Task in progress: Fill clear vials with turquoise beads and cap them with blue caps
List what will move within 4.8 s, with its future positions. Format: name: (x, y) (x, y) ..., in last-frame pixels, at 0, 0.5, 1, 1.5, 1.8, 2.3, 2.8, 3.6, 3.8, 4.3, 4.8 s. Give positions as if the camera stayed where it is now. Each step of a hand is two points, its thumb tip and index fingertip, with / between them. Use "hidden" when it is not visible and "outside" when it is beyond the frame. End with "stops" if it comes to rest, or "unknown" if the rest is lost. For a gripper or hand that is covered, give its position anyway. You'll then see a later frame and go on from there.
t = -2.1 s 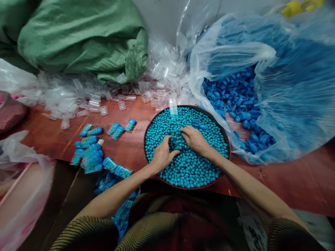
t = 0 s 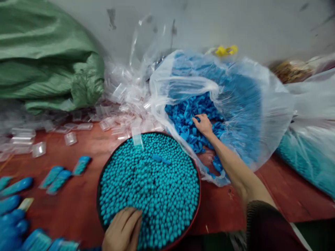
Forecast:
handful of blue caps: (198, 121) (176, 134) (154, 163) stops
clear vial of turquoise beads: hidden hidden (148, 189) (147, 193) (145, 196) (139, 199) (143, 195) (138, 208) (138, 206) (139, 209) (139, 209)
blue cap: hidden hidden hidden hidden hidden (158, 160) (152, 182) (140, 202) (142, 205) stops
left hand: (135, 217)/(141, 212) (141, 205)/(139, 194) (149, 194)/(147, 186) (144, 198)/(144, 192) (144, 201)/(144, 191) (144, 207)/(142, 192) (145, 201)/(144, 189) (144, 208)/(147, 188) (145, 213)/(146, 185) (149, 214)/(148, 193) (147, 220)/(146, 191)
right hand: (192, 118)/(194, 116) (177, 131)/(177, 129) (155, 191)/(150, 183) (155, 194)/(151, 190) (151, 196)/(148, 194) (162, 164)/(160, 157) (156, 185)/(155, 177) (150, 207)/(143, 202) (149, 209)/(147, 202) (150, 209)/(146, 205) (147, 208)/(145, 193)

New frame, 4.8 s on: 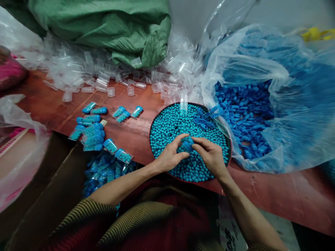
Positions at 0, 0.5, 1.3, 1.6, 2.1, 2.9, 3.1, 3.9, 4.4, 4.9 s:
clear vial of turquoise beads: (185, 146) (185, 150) (127, 122) stops
clear vial of turquoise beads: hidden hidden (183, 138) (183, 138) (183, 138) (185, 137) (185, 140) (183, 143) (185, 145) (177, 147)
blue cap: (187, 145) (187, 146) (131, 119) stops
blue cap: hidden hidden hidden (202, 131) (200, 132) (188, 135) (187, 138) (184, 142) (187, 140) (177, 143)
left hand: (189, 154)/(190, 137) (189, 151)/(188, 143) (156, 133)/(158, 127) (184, 143)/(185, 137) (184, 141)/(184, 137) (188, 141)/(187, 132) (188, 145)/(188, 133) (186, 147)/(187, 138) (187, 147)/(190, 135) (177, 147)/(180, 139)
right hand: (191, 146)/(189, 139) (176, 160)/(186, 139) (202, 131)/(203, 126) (209, 138)/(200, 130) (199, 136)/(199, 133) (192, 138)/(189, 138) (192, 140)/(189, 140) (193, 142)/(191, 132) (177, 155)/(187, 131) (172, 158)/(177, 138)

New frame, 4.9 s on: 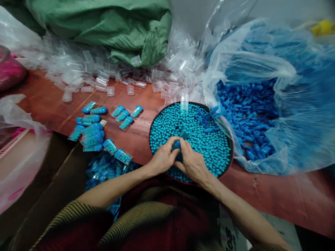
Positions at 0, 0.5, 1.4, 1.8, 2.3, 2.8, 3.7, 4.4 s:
clear vial of turquoise beads: (177, 149) (122, 133) stops
clear vial of turquoise beads: hidden (184, 135) (187, 135) (188, 136) (189, 136) (191, 140) (188, 141) (187, 142)
blue cap: (177, 144) (127, 131) stops
blue cap: hidden hidden (199, 132) (199, 135) (195, 134) (194, 139) (191, 139) (189, 141)
left hand: (177, 149)/(180, 140) (155, 132)/(156, 127) (188, 139)/(187, 134) (188, 139)/(188, 135) (190, 140)/(192, 131) (190, 142)/(195, 133) (191, 146)/(194, 134) (190, 147)/(190, 137)
right hand: (172, 160)/(177, 139) (210, 127)/(211, 127) (198, 136)/(195, 131) (202, 139)/(198, 133) (195, 135)/(195, 135) (197, 137)/(198, 138) (194, 141)/(195, 142) (196, 145)/(193, 136)

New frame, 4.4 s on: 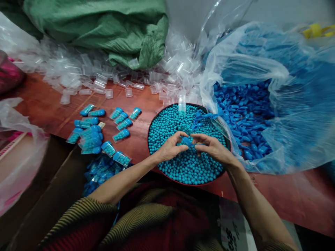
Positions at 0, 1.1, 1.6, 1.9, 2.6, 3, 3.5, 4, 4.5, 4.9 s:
clear vial of turquoise beads: (185, 143) (183, 149) (132, 128) (136, 129) stops
blue cap: (187, 142) (183, 144) (133, 124) (137, 125) (137, 125) (137, 125) (137, 125) (137, 125) (137, 125) hidden
blue cap: hidden hidden hidden hidden hidden hidden hidden hidden (202, 127) (186, 137)
left hand: (189, 147)/(189, 138) (186, 146)/(186, 141) (134, 126)/(132, 116) (166, 131)/(168, 129) (185, 141)/(186, 140) (185, 142)/(184, 142) (185, 141)/(184, 139) (187, 146)/(185, 143) (184, 142)/(182, 139) (185, 142)/(185, 134)
right hand: (194, 146)/(191, 136) (174, 157)/(183, 136) (199, 128)/(194, 124) (200, 131)/(200, 131) (189, 143)/(188, 140) (195, 141)/(194, 141) (202, 134)/(203, 133) (193, 151)/(195, 151) (200, 132)/(200, 131) (190, 141)/(185, 137)

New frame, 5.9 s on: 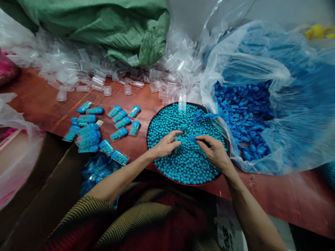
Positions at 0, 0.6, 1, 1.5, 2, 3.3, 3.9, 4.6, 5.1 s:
clear vial of turquoise beads: (181, 141) (181, 144) (181, 143) (184, 146) (174, 146) (135, 128) stops
blue cap: (192, 139) (183, 142) (182, 141) (185, 141) (174, 142) (138, 125) stops
blue cap: hidden hidden hidden hidden hidden (199, 120) (186, 136) (186, 134) (185, 137)
left hand: (181, 142)/(183, 133) (185, 145)/(187, 137) (185, 146)/(186, 135) (186, 146)/(188, 136) (176, 145)/(176, 139) (185, 137)/(184, 137) (184, 138)/(183, 137) (186, 140)/(187, 133) (187, 141)/(188, 132)
right hand: (196, 143)/(193, 141) (189, 146)/(185, 145) (191, 142)/(194, 126) (174, 154)/(185, 131) (170, 156)/(175, 136) (196, 125)/(196, 123) (190, 139)/(186, 132) (191, 141)/(185, 133) (191, 142)/(185, 136)

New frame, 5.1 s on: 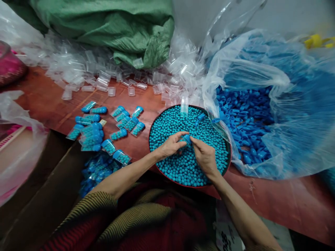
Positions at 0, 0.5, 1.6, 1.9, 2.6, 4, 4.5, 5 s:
clear vial of turquoise beads: (184, 142) (183, 140) (186, 139) (184, 143) (136, 128) (121, 139) (121, 139) (124, 145)
blue cap: (187, 139) (184, 138) (188, 137) (185, 138) (139, 127) (127, 140) (127, 140) (128, 144)
pile of capped bead vials: (90, 133) (90, 133) (90, 133) (90, 133) (90, 133) (96, 132) (105, 134) (101, 168)
left hand: (188, 143)/(190, 134) (186, 141)/(187, 134) (188, 143)/(190, 129) (187, 142)/(188, 135) (135, 123)/(135, 114) (88, 110)/(83, 103) (100, 123)/(102, 119) (73, 145)/(78, 138)
right hand: (193, 144)/(187, 138) (189, 144)/(187, 139) (187, 145)/(189, 132) (176, 149)/(185, 133) (180, 145)/(182, 132) (143, 151)/(130, 133) (122, 139)/(117, 120) (97, 155)/(97, 150)

